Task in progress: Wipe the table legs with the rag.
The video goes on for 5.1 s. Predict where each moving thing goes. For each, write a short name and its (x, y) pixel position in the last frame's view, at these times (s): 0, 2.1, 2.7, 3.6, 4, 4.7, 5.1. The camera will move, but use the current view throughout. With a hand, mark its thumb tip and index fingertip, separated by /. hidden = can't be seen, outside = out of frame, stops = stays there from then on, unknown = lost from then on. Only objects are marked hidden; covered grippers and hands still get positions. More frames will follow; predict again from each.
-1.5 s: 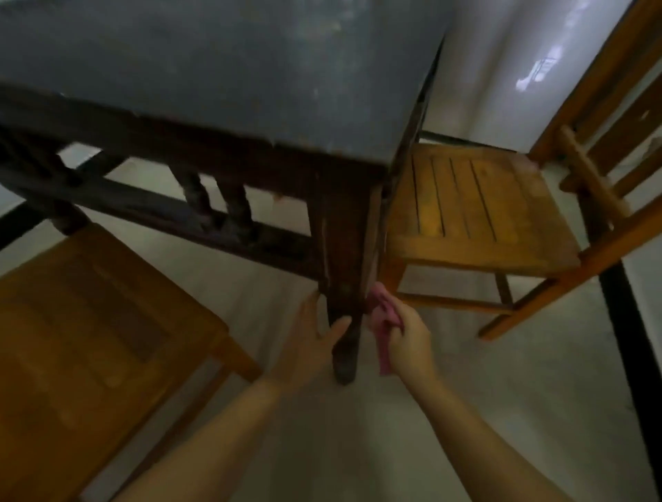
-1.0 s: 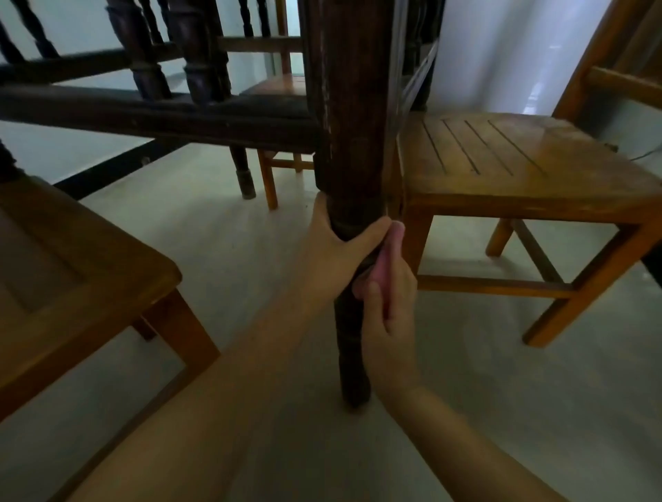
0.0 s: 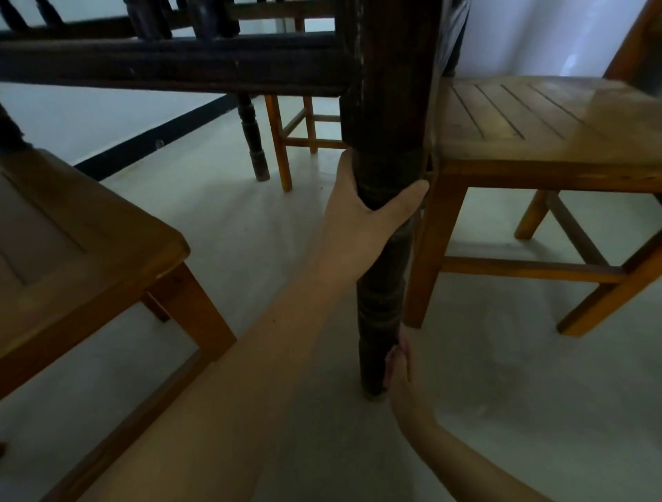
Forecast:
pink rag: (392, 360) hidden (387, 397) (416, 235) (403, 274) (413, 278) (413, 349)
left hand: (422, 185)/(374, 139) (423, 191)/(375, 144) (419, 192)/(382, 146) (419, 196)/(384, 154) (425, 183)/(382, 140) stops

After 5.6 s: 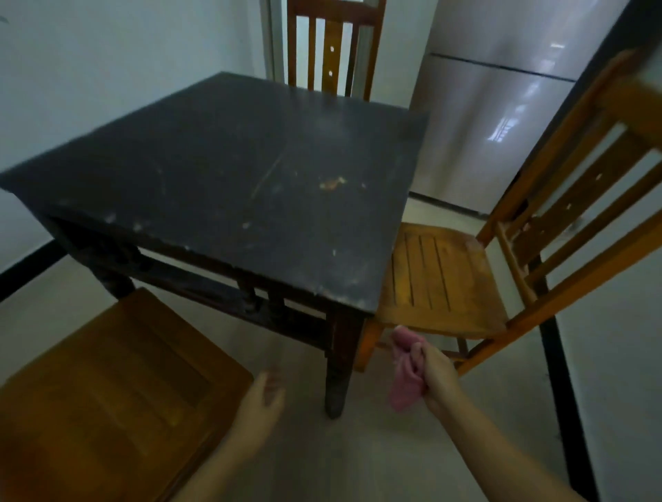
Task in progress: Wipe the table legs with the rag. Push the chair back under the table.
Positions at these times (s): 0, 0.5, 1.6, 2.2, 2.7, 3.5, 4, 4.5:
pink rag: (407, 367) (333, 178) (337, 228) stops
wooden slat-back chair: (114, 398) (114, 398) (114, 398) (105, 416) (178, 403) (206, 323) (195, 328) (195, 328)
left hand: (284, 395)/(282, 378) (285, 236)/(286, 229) unknown
right hand: (413, 347)/(397, 342) (346, 183)/(324, 179) unknown

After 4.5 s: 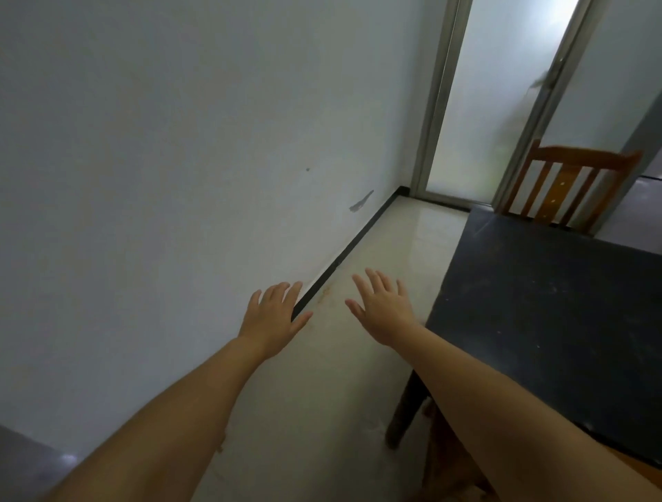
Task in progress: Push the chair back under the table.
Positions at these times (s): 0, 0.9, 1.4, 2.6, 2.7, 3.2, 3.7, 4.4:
wooden slat-back chair: (567, 188) (567, 188) (567, 188) (567, 188) (542, 193) (554, 195) (563, 201) (561, 212)
left hand: (312, 307)/(297, 279) (341, 159)/(338, 151) (407, 133)/(410, 127) (563, 131)/(582, 128) (570, 137)/(591, 134) (588, 157)/(601, 161) (602, 164)/(613, 170) (604, 175)/(616, 182)
right hand: (347, 298)/(355, 270) (367, 162)/(373, 153) (425, 140)/(435, 134) (574, 139)/(598, 136) (574, 150)/(599, 148) (572, 155)/(571, 160) (583, 161)/(574, 163) (582, 171)/(573, 173)

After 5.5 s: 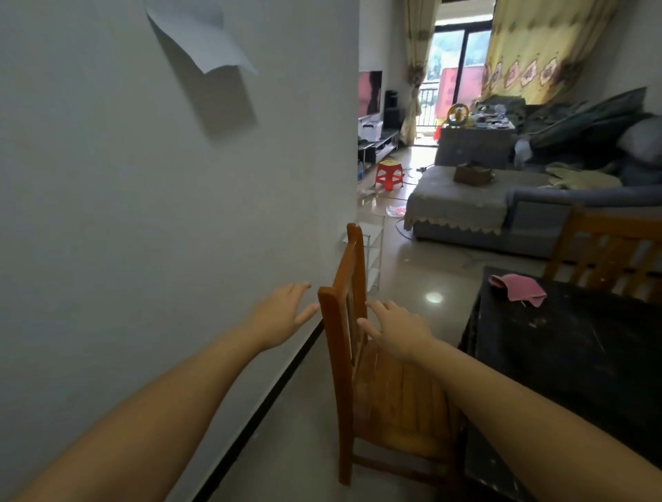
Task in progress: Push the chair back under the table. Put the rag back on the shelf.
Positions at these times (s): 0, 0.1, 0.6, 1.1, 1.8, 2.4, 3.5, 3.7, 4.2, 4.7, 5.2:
pink rag: (520, 289) (520, 289) (520, 289) (520, 289) (520, 289) (520, 289) (517, 287) (520, 285) (500, 219) (458, 182) (416, 177)
wooden slat-back chair: (372, 362) (372, 362) (358, 329) (362, 325) (398, 317) (409, 308) (462, 319) (462, 319) (462, 319) hidden hidden
left hand: (322, 302)/(312, 278) (323, 283)/(316, 262) (334, 258)/(346, 238) (340, 273)/(354, 263) (399, 272)/(416, 264) (415, 267)/(433, 261) (492, 282)/(487, 292) (492, 281)/(487, 292) (465, 215)/(464, 225) (425, 179)/(428, 181) (396, 181)/(387, 185)
right hand: (356, 316)/(363, 297) (353, 297)/(362, 281) (327, 274)/(344, 263) (338, 273)/(348, 272) (390, 274)/(402, 269) (407, 273)/(416, 268) (508, 284)/(535, 290) (512, 286)/(536, 289) (499, 225)/(509, 216) (461, 188)/(460, 180) (422, 181)/(414, 175)

